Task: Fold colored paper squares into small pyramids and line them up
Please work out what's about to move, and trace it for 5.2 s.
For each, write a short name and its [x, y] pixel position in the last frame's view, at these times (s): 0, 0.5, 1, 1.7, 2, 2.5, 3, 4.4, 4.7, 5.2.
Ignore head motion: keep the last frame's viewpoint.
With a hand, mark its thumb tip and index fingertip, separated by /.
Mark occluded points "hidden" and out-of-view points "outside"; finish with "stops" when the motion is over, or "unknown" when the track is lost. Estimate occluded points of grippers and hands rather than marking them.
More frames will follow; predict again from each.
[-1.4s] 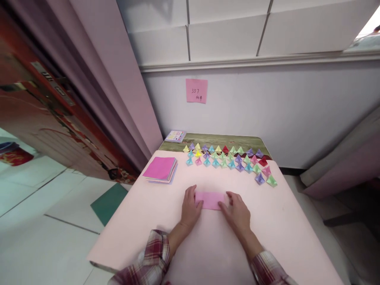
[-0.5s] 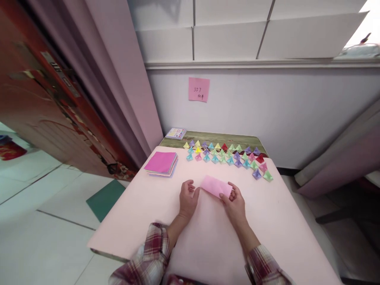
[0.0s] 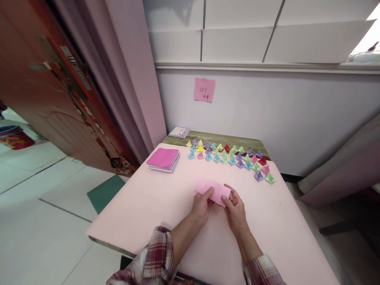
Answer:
pink origami paper: [214, 192] [211, 194] [211, 194] [211, 192] [211, 190] [214, 196] [217, 200] [220, 200] stops
left hand: [212, 188]/[212, 187] [215, 197]/[213, 195] [211, 192]/[212, 192] [217, 198]/[218, 198] [216, 197]/[216, 196] [214, 197]/[212, 197] [219, 201]/[216, 200] [213, 196]/[210, 196] [220, 201]/[220, 199] [219, 198]/[219, 199]
right hand: [224, 196]/[225, 185] [220, 197]/[221, 191] [223, 204]/[221, 195] [222, 197]/[225, 197] [221, 198]/[221, 193] [227, 195]/[230, 184] [224, 199]/[224, 190] [222, 199]/[224, 204] [221, 199]/[222, 201] [221, 199]/[219, 198]

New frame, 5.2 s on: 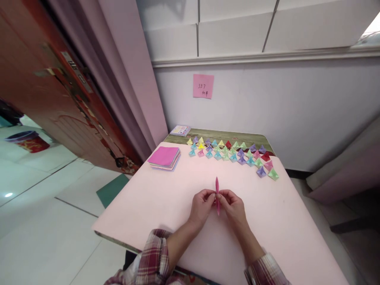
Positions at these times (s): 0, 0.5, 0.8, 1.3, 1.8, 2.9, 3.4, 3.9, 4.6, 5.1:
pink origami paper: [217, 194] [218, 196] [218, 197] [217, 199] [218, 198] [216, 197] [217, 202] [212, 198] [216, 198] [216, 197]
left hand: [217, 194]/[218, 195] [220, 198]/[218, 197] [218, 197]/[218, 196] [219, 198]/[217, 198] [217, 197]/[218, 197] [214, 200]/[216, 191] [213, 199]/[215, 190] [211, 201]/[211, 191] [210, 197]/[212, 193] [211, 197]/[211, 193]
right hand: [219, 195]/[218, 195] [221, 195]/[219, 195] [222, 194]/[219, 194] [221, 196]/[218, 195] [221, 196]/[219, 196] [222, 199]/[219, 196] [226, 204]/[218, 194] [220, 202]/[217, 196] [221, 199]/[220, 195] [222, 198]/[222, 194]

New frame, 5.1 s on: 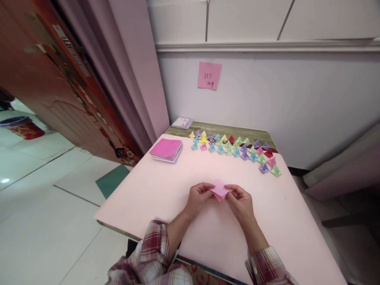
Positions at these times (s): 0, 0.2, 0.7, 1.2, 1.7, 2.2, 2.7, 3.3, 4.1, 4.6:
pink origami paper: [220, 191] [219, 192] [218, 194] [216, 201] [215, 188] [221, 194] [219, 195] [217, 196] [216, 198] [223, 188]
right hand: [226, 192]/[225, 188] [225, 192]/[225, 189] [224, 190]/[227, 192] [221, 193]/[222, 186] [223, 193]/[221, 195] [222, 193]/[221, 196] [222, 193]/[221, 194] [220, 198]/[220, 201] [220, 196]/[220, 201] [230, 188]/[228, 189]

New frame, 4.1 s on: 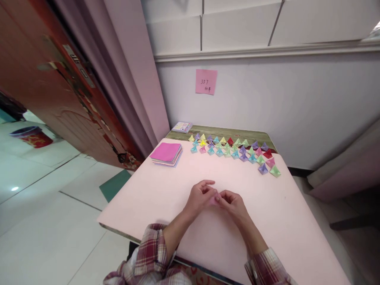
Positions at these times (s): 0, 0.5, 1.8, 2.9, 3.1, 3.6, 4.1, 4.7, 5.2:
pink origami paper: [214, 199] [221, 189] [218, 192] [218, 191] [218, 189] [220, 186] [217, 187] [219, 192] [217, 196]
left hand: [216, 190]/[215, 185] [214, 188]/[210, 186] [176, 169]/[172, 167] [222, 194]/[218, 202] [223, 197]/[219, 202] [220, 194]/[216, 191] [220, 192]/[217, 193] [217, 192]/[218, 196] [216, 194]/[214, 198]
right hand: [217, 197]/[218, 202] [227, 188]/[226, 190] [223, 190]/[223, 192] [223, 191]/[224, 196] [224, 190]/[225, 195] [226, 189]/[225, 192] [223, 190]/[223, 193] [222, 192]/[220, 194] [222, 194]/[222, 199]

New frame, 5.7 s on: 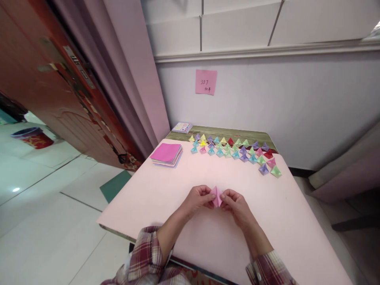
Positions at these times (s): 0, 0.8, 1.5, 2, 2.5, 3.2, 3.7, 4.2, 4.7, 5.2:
pink origami paper: [217, 197] [221, 193] [218, 196] [215, 201] [217, 200] [216, 193] [217, 194] [216, 193] [215, 192] [213, 190]
left hand: [217, 195]/[214, 197] [214, 192]/[214, 199] [217, 199]/[216, 203] [219, 205]/[216, 206] [216, 195]/[215, 202] [220, 197]/[217, 199] [222, 200]/[221, 201] [217, 195]/[220, 197] [216, 192]/[219, 195] [213, 188]/[215, 193]
right hand: [221, 196]/[223, 200] [232, 188]/[225, 198] [230, 188]/[223, 200] [220, 199]/[221, 206] [220, 198]/[222, 203] [219, 196]/[219, 199] [221, 195]/[220, 194] [221, 200]/[215, 197] [225, 198]/[220, 191] [221, 195]/[221, 191]

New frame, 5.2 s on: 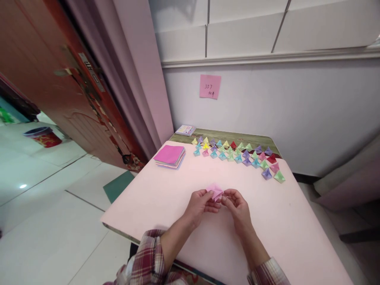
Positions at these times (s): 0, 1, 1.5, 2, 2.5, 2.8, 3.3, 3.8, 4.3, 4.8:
left hand: [215, 190]/[218, 195] [218, 193]/[220, 195] [218, 193]/[220, 194] [218, 194]/[221, 193] [217, 194]/[218, 196] [221, 198]/[223, 201] [218, 193]/[217, 198] [218, 195]/[216, 199] [220, 196]/[217, 194] [219, 194]/[216, 193]
right hand: [223, 197]/[223, 194] [219, 198]/[221, 202] [218, 197]/[218, 200] [218, 197]/[218, 200] [220, 197]/[220, 195] [220, 198]/[218, 198] [221, 197]/[222, 203] [223, 195]/[221, 198] [224, 196]/[221, 196] [222, 196]/[224, 195]

